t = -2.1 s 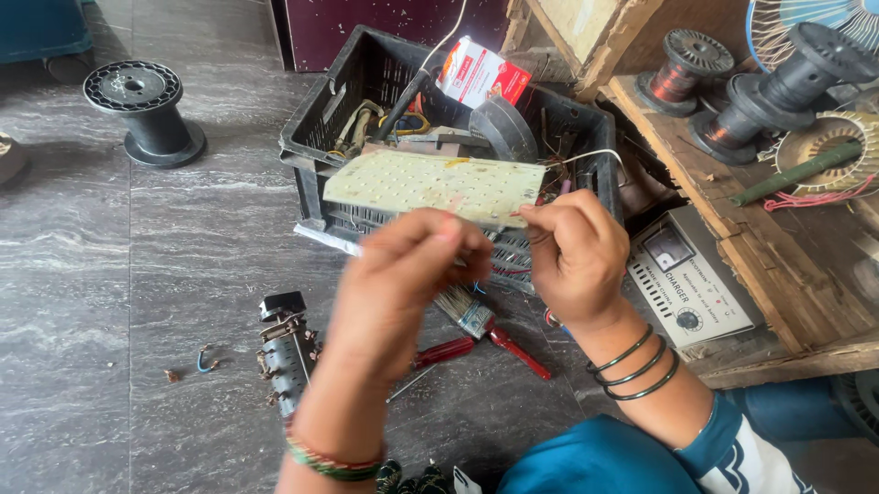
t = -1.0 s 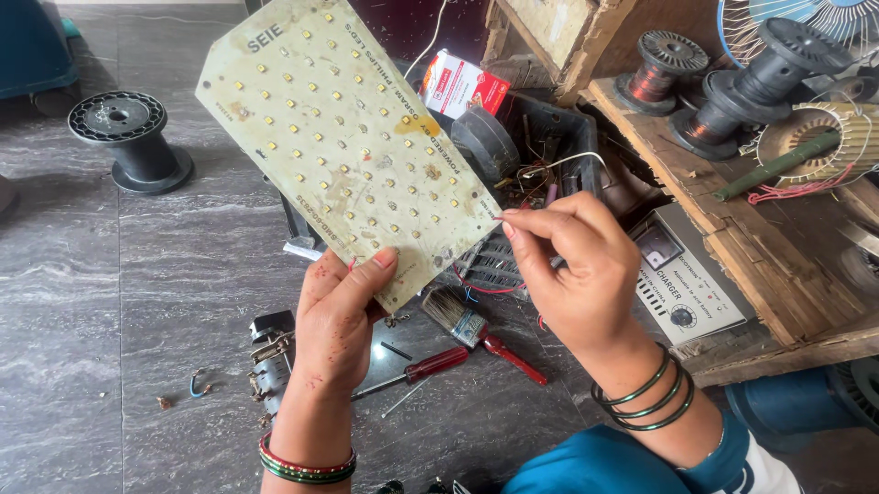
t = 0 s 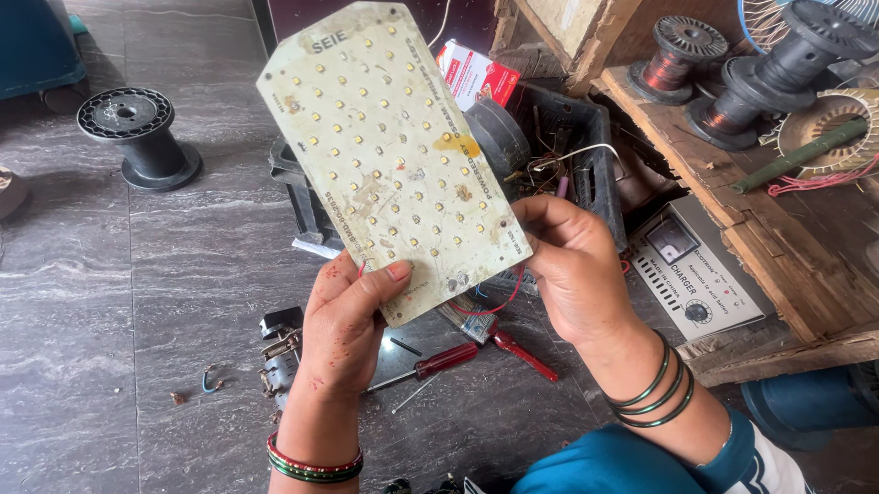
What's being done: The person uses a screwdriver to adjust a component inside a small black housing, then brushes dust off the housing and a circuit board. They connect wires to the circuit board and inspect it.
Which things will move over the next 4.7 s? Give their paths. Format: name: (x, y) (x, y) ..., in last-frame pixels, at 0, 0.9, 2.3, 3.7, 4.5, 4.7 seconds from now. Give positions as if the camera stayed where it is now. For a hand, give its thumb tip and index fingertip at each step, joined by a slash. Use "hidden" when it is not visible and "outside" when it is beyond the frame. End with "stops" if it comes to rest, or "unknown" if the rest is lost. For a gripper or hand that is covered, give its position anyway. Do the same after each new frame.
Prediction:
pale LED circuit board with red and black wires: (394, 162) (400, 176) (419, 133) (436, 140) (437, 145) (441, 135)
left hand: (395, 269)/(411, 227) (415, 263)/(431, 242) (401, 206)/(414, 215) (398, 218)/(405, 209) (391, 218)/(395, 208) (378, 217)/(387, 204)
right hand: (512, 236)/(507, 215) (494, 238)/(493, 224) (448, 109)/(446, 118) (465, 129)/(465, 132) stops

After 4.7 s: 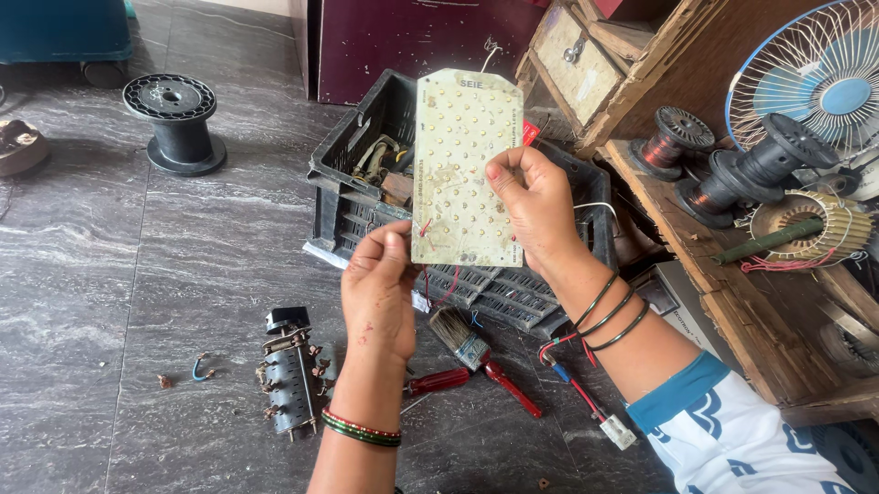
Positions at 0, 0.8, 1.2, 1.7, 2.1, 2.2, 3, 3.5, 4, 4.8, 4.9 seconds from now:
pale LED circuit board with red and black wires: (467, 169) (457, 174) (436, 275) (438, 282) (408, 326) (407, 327) (392, 336) hidden hidden hidden hidden
left hand: (396, 233)/(406, 223) (420, 249)/(414, 246) (398, 219)/(393, 218) (402, 207)/(399, 205) (411, 213)/(410, 211) (411, 212)/(412, 208) (415, 211)/(414, 206) (411, 218)/(409, 215) (390, 215)/(384, 211) (393, 224)/(383, 208) (407, 229)/(402, 218)
right hand: (488, 169)/(489, 172) (474, 183)/(477, 186) (462, 215)/(468, 210) (468, 177)/(466, 183) (450, 201)/(448, 205) (445, 204)/(445, 207) (427, 211)/(433, 211) (421, 226)/(410, 208) (387, 261)/(387, 224) (403, 234)/(406, 231) (412, 229)/(415, 226)

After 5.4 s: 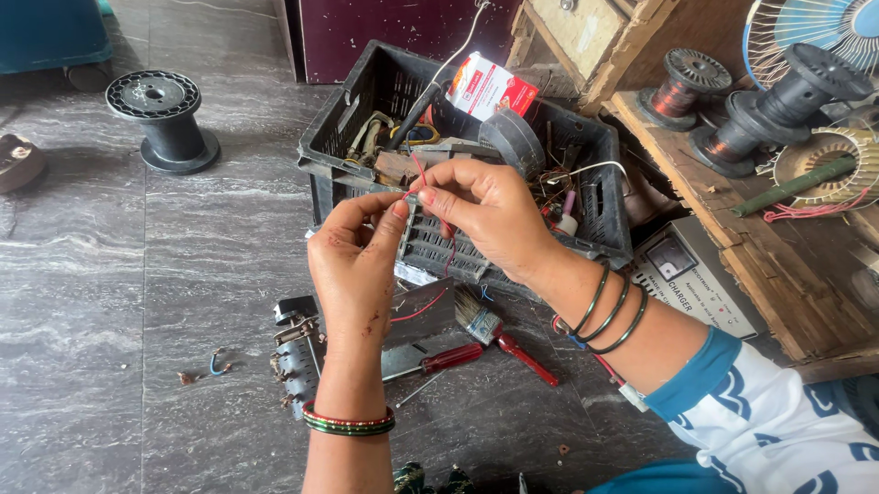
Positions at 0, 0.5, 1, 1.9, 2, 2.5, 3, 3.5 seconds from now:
pale LED circuit board with red and black wires: (416, 316) (397, 326) hidden hidden hidden hidden hidden hidden
red-handled paintbrush: (497, 335) (497, 335) (497, 335) (497, 335) (497, 335) (497, 334) (510, 328) (509, 310)
left hand: (401, 207)/(399, 202) (368, 181)/(369, 187) (404, 184)/(405, 191) (347, 174)/(332, 167) (355, 183)/(341, 176) (358, 215)/(346, 211) (385, 204)/(372, 198) (432, 168)/(420, 163)
right hand: (429, 193)/(420, 190) (438, 218)/(433, 223) (409, 206)/(401, 206) unknown

